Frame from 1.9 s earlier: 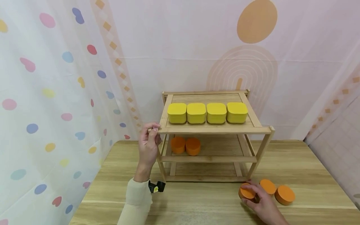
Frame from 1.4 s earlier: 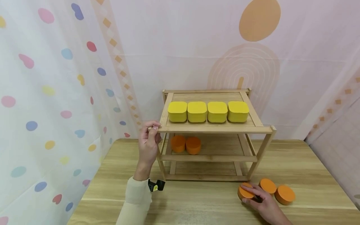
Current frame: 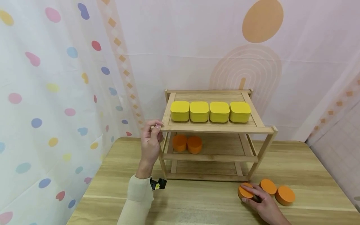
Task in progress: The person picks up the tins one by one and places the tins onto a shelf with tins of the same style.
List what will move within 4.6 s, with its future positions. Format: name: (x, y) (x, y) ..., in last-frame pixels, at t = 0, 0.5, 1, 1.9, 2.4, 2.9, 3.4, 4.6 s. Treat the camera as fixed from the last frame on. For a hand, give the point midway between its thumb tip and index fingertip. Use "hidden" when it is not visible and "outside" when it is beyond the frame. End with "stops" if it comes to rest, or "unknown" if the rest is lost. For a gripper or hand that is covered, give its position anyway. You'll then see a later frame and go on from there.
round orange tin: (246, 191) (245, 190) (241, 187) (235, 180) (231, 175) (228, 171) (226, 164) (212, 149)
right hand: (231, 190) (230, 189) (227, 186) (221, 181) (217, 176) (215, 173) (213, 165) (200, 148)

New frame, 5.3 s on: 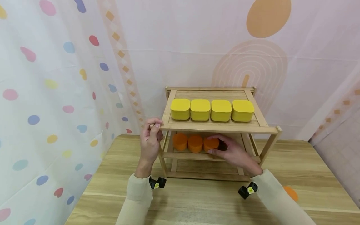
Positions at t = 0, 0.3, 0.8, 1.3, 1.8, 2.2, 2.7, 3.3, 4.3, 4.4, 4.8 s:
right hand: (199, 145) (199, 144) (200, 143) (199, 144) (199, 144) (199, 144) (200, 143) (209, 145) (233, 169) (235, 170) (242, 172)

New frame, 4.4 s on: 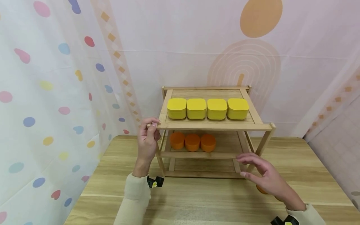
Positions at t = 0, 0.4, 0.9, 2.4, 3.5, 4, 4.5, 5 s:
right hand: (231, 167) (238, 170) (253, 174) (271, 186) (273, 190) (273, 187) (272, 186) (273, 183)

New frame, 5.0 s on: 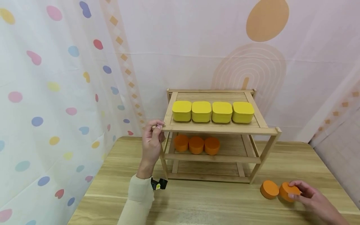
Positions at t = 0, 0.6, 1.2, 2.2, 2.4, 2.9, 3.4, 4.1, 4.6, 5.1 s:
round orange tin: (290, 192) (288, 187) (277, 184) (254, 176) (249, 173) (239, 160) (235, 151) (229, 146) stops
right hand: (278, 188) (277, 184) (268, 183) (245, 174) (240, 171) (230, 158) (225, 150) (219, 144) stops

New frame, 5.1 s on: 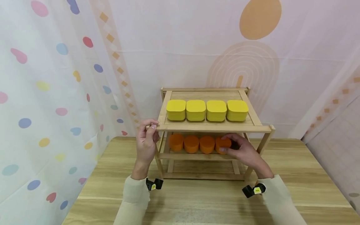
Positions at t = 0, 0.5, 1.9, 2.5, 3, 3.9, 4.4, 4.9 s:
right hand: (212, 144) (212, 147) (213, 148) (214, 148) (218, 149) (237, 167) (251, 178) (254, 184)

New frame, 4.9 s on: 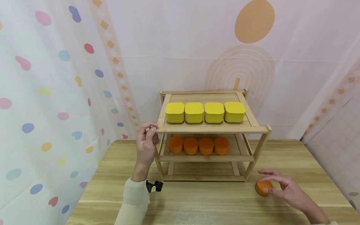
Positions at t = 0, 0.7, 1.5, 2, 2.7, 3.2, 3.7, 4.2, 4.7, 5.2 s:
round orange tin: (264, 187) (263, 185) (262, 185) (262, 185) (262, 185) (262, 185) (262, 186) (262, 186) (259, 187) (254, 185)
right hand: (253, 184) (252, 188) (251, 188) (252, 189) (252, 190) (252, 190) (252, 190) (252, 189) (250, 192) (247, 192)

